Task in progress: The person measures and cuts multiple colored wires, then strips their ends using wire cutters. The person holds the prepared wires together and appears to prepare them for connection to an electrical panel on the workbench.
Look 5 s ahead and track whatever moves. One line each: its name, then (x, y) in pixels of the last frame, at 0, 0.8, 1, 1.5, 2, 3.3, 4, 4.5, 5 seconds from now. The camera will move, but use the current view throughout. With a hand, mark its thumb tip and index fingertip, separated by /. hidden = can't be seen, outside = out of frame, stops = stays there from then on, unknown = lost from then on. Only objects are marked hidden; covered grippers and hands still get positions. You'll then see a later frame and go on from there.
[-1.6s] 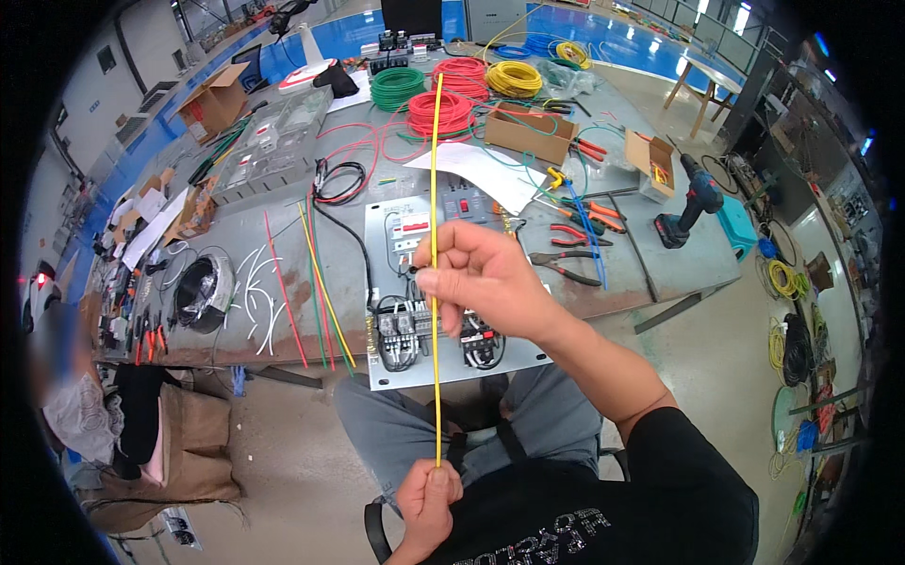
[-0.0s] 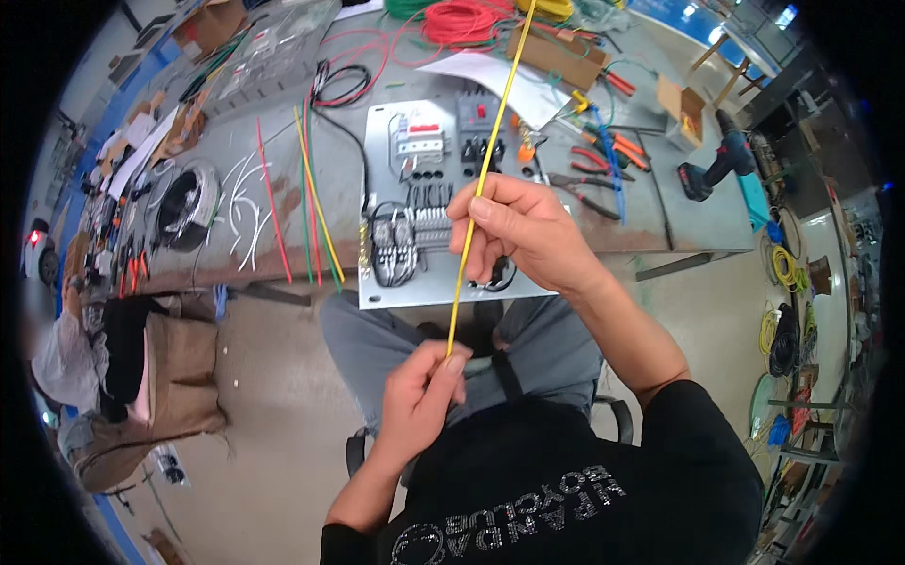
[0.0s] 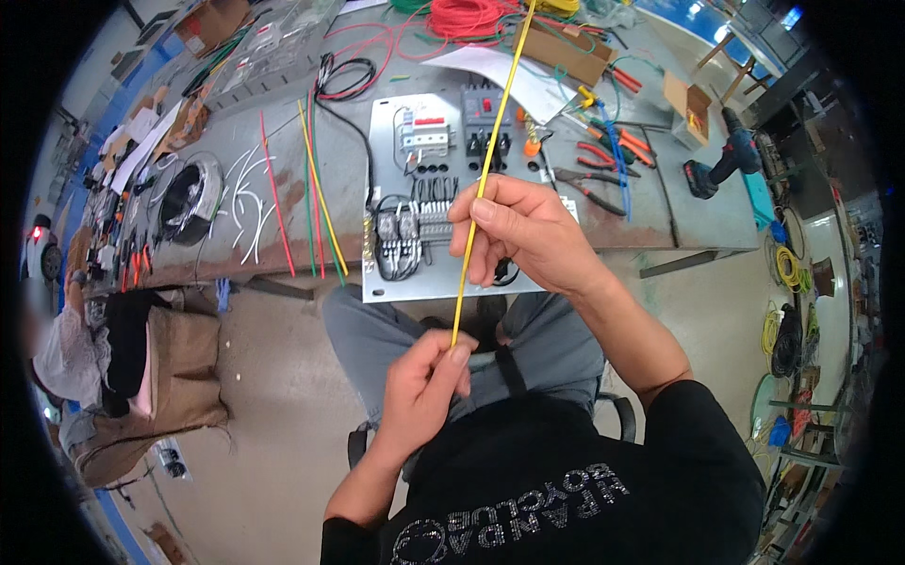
yellow wire: (485, 169) (515, 188) (527, 206) (468, 183) (463, 191) (460, 199) (434, 147) (481, 165) (289, 165)
left hand: (460, 351)/(471, 349) (462, 372)/(474, 383) (459, 390)/(471, 399) (448, 367)/(475, 384) (438, 347)/(462, 349) (443, 352)/(461, 362) (437, 347)/(456, 356) (457, 371)/(467, 371) (331, 300)/(337, 302)
right hand: (481, 202)/(456, 219) (528, 162)/(498, 184) (567, 103)/(535, 119) (464, 274)/(443, 286) (460, 215)/(448, 239) (448, 283)/(439, 277) (438, 307)/(421, 288) (467, 226)/(452, 213) (512, 170)/(489, 162)

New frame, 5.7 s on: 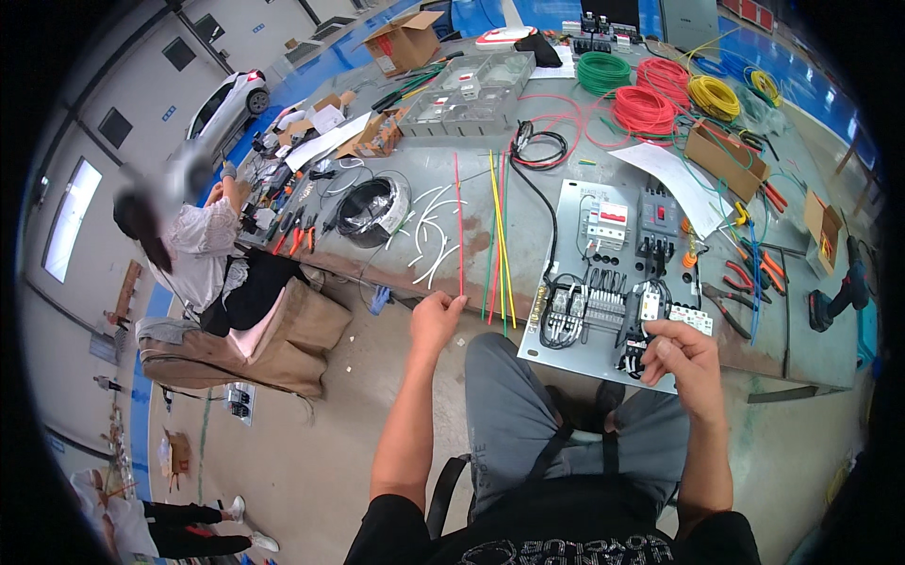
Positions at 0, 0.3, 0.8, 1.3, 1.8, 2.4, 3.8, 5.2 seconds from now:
red wire: (460, 223) (463, 226) (457, 198) (616, 183) (684, 261) (683, 309) (664, 263) (675, 288)
left hand: (461, 297)/(450, 308) (470, 299)/(464, 307) (491, 327)/(499, 329) (573, 391)/(581, 399) (582, 438)/(573, 440) (562, 459)/(554, 461) (575, 427)/(567, 432) (558, 468)/(555, 478)
right hand: (662, 343)/(649, 328) (655, 352)/(642, 338) (597, 353)/(584, 332) (575, 359)/(569, 348) (697, 221)/(685, 210) (742, 165)/(730, 162) (676, 231)/(654, 237) (709, 161)/(696, 159)

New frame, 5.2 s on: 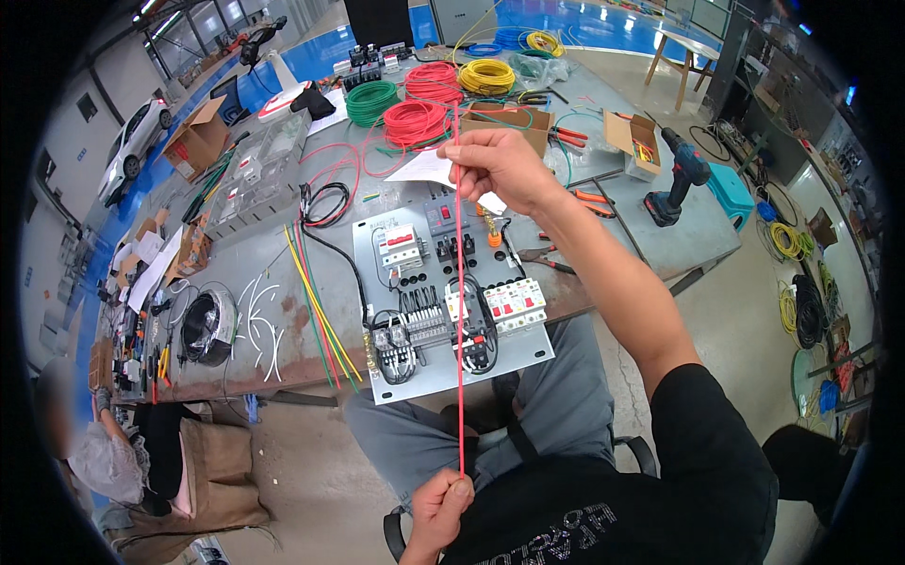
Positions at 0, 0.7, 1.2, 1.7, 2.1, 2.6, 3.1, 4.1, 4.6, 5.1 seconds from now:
red wire: (461, 282) (452, 274) (414, 244) (442, 259) (477, 280) (455, 261) (468, 255) (303, 274) (294, 293) (311, 312)
left hand: (461, 485)/(468, 494) (466, 469)/(461, 477) (438, 451)/(454, 473) (453, 453)/(470, 474) (473, 477)/(479, 494) (460, 439)/(463, 458) (463, 450)/(475, 461) (350, 415)/(359, 426) (328, 376)/(338, 386) (330, 374)/(326, 387)
right hand: (452, 147)/(442, 152) (448, 207)/(435, 204) (426, 345)/(407, 345) (439, 239)/(423, 240) (478, 132)/(457, 139) (457, 295)/(438, 310) (460, 294)/(444, 295) (517, 289)/(515, 289) (603, 273)/(604, 288) (601, 272)/(605, 288)

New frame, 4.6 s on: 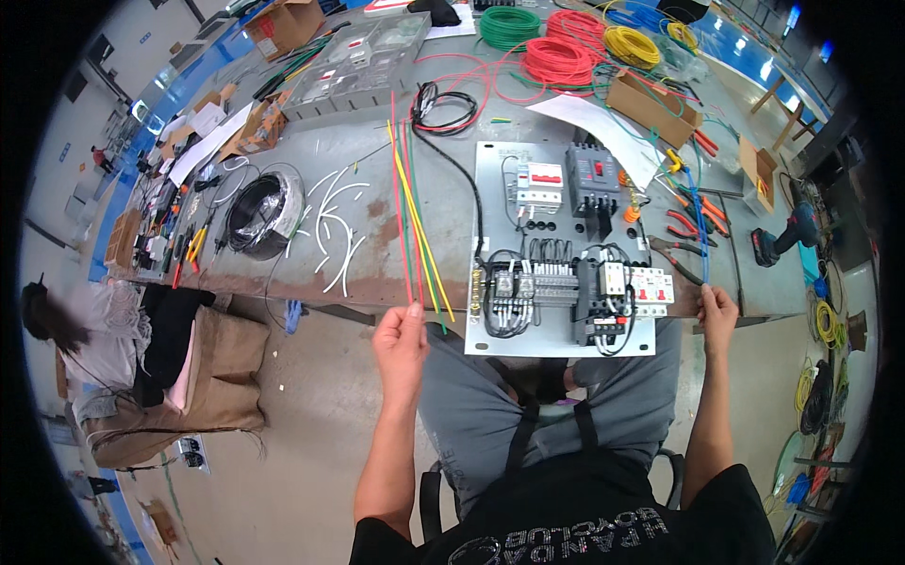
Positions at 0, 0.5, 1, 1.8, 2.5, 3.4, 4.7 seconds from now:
red wire: (400, 198) (411, 224) hidden hidden hidden hidden hidden
bundle of red, yellow and green wires: (420, 229) (420, 229) (418, 222) (420, 226) (418, 226) (418, 214) (380, 254)
left hand: (416, 305)/(424, 320) (415, 302)/(404, 316) (439, 275)/(399, 277) (428, 295)/(398, 276) (417, 291)/(412, 288) (433, 295)/(406, 296) (387, 339)/(406, 354)
right hand: (707, 286)/(702, 300) (705, 285)/(703, 301) (701, 284)/(697, 292) (701, 287)/(695, 287) (699, 286)/(693, 284) (699, 293)/(694, 292) (710, 318)/(700, 316)

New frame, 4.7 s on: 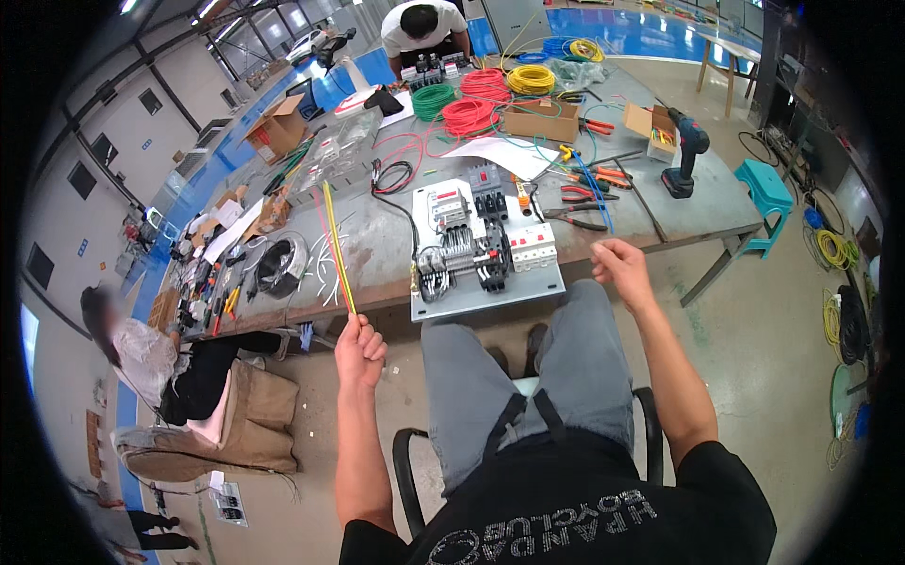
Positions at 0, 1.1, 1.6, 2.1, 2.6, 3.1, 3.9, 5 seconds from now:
bundle of red, yellow and green wires: (338, 257) (554, 231) (592, 239) (567, 224) (542, 219) (503, 226) (417, 244) (480, 370)
left hand: (350, 312)/(362, 319) (403, 358)/(449, 356) (415, 346)/(458, 345) (435, 347)/(473, 346) (434, 348)/(466, 348) (474, 365)/(492, 379) (450, 369)/(466, 377) (499, 378)/(486, 382)
right hand: (596, 246)/(592, 250) (494, 269)/(478, 320) (503, 291)/(480, 340) (502, 274)/(488, 334) (491, 269)/(480, 321) (470, 273)/(471, 318) (430, 327)/(419, 332) (528, 360)/(528, 357)

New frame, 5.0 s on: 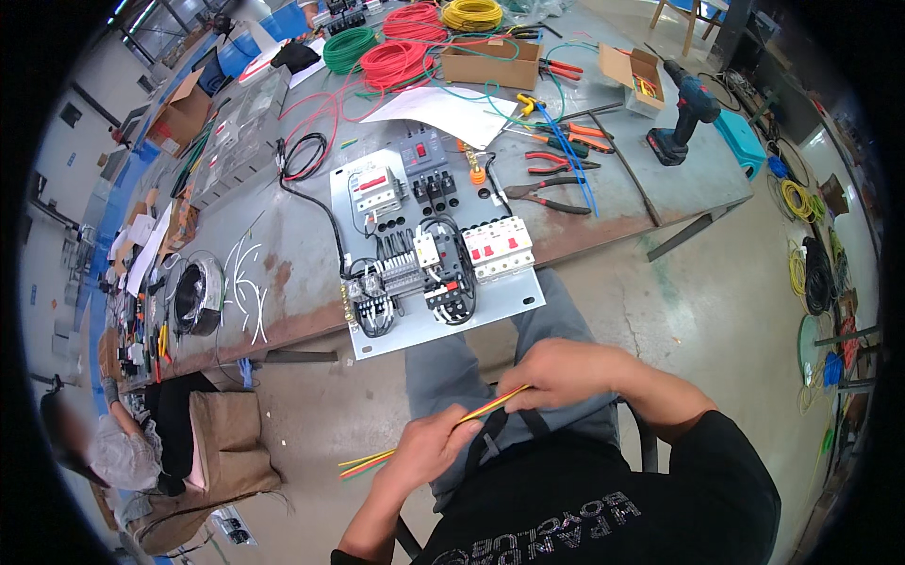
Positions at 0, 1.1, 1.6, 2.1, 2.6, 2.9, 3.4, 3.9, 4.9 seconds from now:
bundle of red, yellow and green wires: (455, 421) (437, 438) (436, 431) (429, 422) (446, 431) (490, 442) (490, 446) (470, 444) (453, 438)
dark-handled wire cutters: (542, 194) (542, 194) (542, 194) (562, 195) (632, 224) (513, 335) (464, 381) (501, 365) (523, 407)
left hand: (478, 424)/(462, 425) (511, 416)/(512, 407) (486, 398)/(469, 406) (455, 405)/(450, 418) (468, 405)/(474, 424) (508, 434)/(510, 449) (510, 435)/(511, 449) (493, 427)/(498, 438) (461, 403)/(467, 405)
right hand: (514, 411)/(512, 400) (484, 419)/(465, 394) (557, 223)/(562, 214) (545, 176)/(547, 180) (654, 200)/(636, 250) (498, 351)/(483, 369) (464, 400)/(460, 420) (497, 385)/(511, 381) (510, 428)/(507, 419)

